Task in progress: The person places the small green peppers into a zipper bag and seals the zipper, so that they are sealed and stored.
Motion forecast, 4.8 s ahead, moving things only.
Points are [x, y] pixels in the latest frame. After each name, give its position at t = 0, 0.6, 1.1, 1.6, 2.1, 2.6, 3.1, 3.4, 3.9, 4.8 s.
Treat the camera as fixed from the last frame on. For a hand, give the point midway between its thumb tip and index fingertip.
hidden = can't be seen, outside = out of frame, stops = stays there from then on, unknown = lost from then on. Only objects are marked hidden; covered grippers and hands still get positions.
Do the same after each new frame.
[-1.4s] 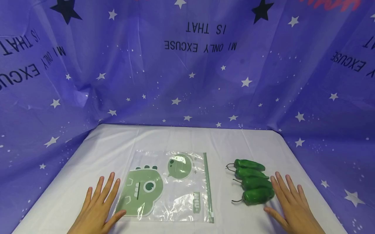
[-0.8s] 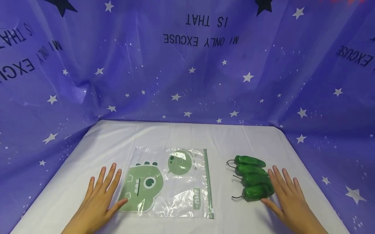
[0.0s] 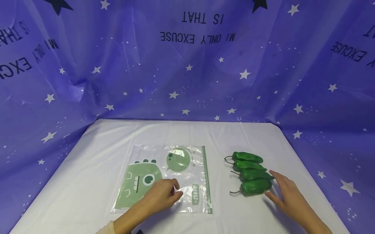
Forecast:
small green pepper: [255, 187] [255, 187] [255, 187] [255, 187] [256, 186] [256, 186] [254, 186] [253, 185] [252, 177] [230, 159]
left hand: [179, 192] [198, 193] [205, 193] [206, 193] [208, 194] [207, 194] [201, 194] [201, 192] [201, 189] [201, 186]
right hand: [267, 183] [268, 183] [267, 184] [268, 187] [268, 185] [268, 184] [268, 184] [269, 183] [268, 177] [242, 158]

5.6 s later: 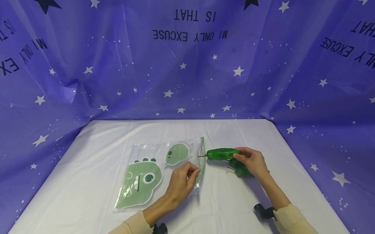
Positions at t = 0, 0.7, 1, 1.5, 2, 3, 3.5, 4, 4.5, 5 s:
clear zipper bag with green dinosaur print: [162, 174] [165, 171] [166, 171] [168, 170] [173, 167] [171, 168] [170, 168] stops
small green pepper: [223, 154] [221, 150] [218, 148] [214, 146] [207, 146] [201, 145] [199, 146] [197, 146] stops
right hand: [234, 153] [231, 148] [228, 148] [225, 147] [219, 145] [213, 145] [210, 145] stops

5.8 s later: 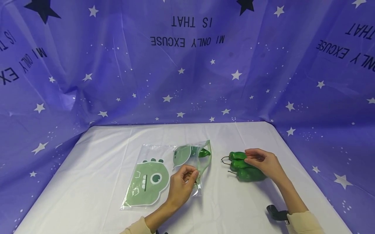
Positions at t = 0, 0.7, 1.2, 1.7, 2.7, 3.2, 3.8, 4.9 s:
small green pepper: [251, 175] [251, 175] [252, 174] [251, 175] [244, 157] [228, 156] [220, 158] [204, 157]
right hand: [245, 157] [268, 171] [266, 174] [266, 175] [262, 159] [243, 156] [233, 158] [218, 156]

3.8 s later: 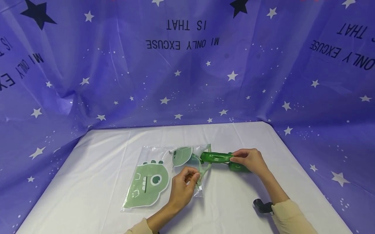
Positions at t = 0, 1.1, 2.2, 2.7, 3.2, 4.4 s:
small green pepper: [217, 158] [201, 158] [196, 154] [195, 155] [195, 155] [194, 158]
right hand: [231, 158] [215, 157] [209, 152] [207, 152] [209, 153] [257, 169]

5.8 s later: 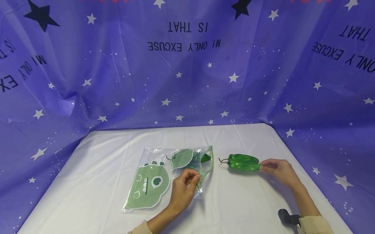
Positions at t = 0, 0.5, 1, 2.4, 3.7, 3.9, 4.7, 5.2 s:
small green pepper: [244, 165] [234, 159] [226, 161] [205, 158] [200, 154] stops
right hand: [260, 167] [250, 161] [240, 164] [218, 159] [210, 154] [210, 155] [223, 152] [251, 155]

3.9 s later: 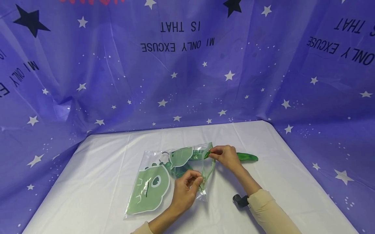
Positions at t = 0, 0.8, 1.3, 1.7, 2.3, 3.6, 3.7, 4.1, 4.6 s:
small green pepper: [246, 157] [246, 157] [246, 157] [240, 156] [240, 156] [230, 152] [228, 153] [218, 155] [208, 155]
right hand: [208, 154] [221, 152] [249, 153] [255, 159] [255, 160] [247, 154] [245, 154] [235, 155] [224, 153]

